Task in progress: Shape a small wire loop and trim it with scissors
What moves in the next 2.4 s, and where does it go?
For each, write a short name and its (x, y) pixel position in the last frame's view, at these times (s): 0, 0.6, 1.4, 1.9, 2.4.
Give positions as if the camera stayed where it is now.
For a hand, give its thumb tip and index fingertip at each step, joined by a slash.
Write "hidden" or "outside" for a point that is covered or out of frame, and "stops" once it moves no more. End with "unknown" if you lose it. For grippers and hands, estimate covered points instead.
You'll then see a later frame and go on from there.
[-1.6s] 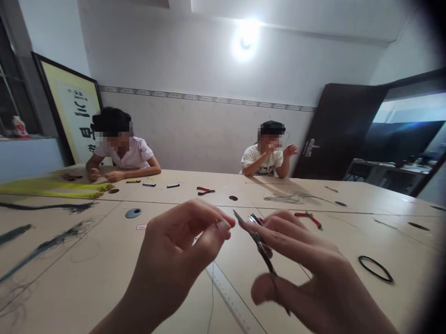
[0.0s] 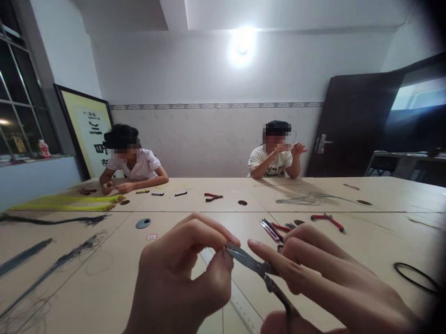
metal scissors: (264, 273) (268, 276) (271, 282) (271, 284) (272, 286)
thin wire with a small loop: (225, 250) (227, 251) (227, 258) stops
left hand: (216, 252)/(234, 263) (221, 254)/(237, 270) (223, 256)/(246, 275) (219, 255)/(242, 271) (220, 258)/(238, 276)
right hand: (261, 295)/(248, 241) (265, 299)/(251, 244) (269, 312)/(253, 252) unknown

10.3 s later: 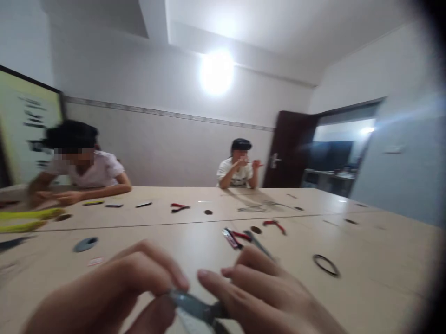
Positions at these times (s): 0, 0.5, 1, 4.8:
thin wire with a small loop: hidden hidden (176, 289) (161, 276)
right hand: outside/(195, 272) (206, 321)/(194, 274) outside/(197, 266) outside/(193, 271)

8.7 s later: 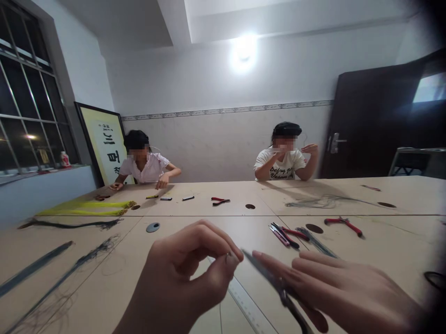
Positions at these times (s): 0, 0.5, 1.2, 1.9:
thin wire with a small loop: (227, 257) (227, 249) (233, 260) (235, 266)
left hand: (227, 256)/(238, 275) (228, 247)/(235, 265) (229, 256)/(239, 275) (233, 263)/(243, 285)

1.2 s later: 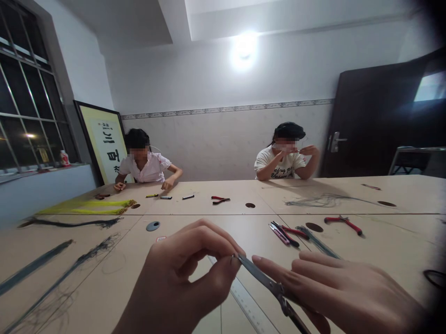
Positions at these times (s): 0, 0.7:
left hand: (229, 255)/(239, 274) (233, 261)/(243, 284)

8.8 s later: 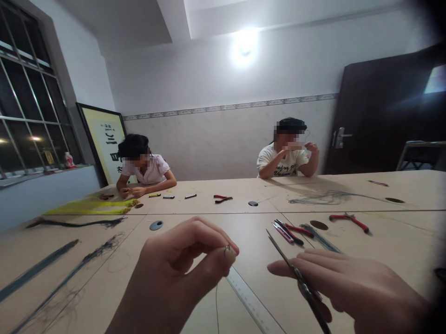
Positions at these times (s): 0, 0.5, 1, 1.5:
metal scissors: hidden (283, 262) (265, 239) (270, 265)
thin wire with a small loop: (228, 250) (230, 238) (231, 228) (232, 220)

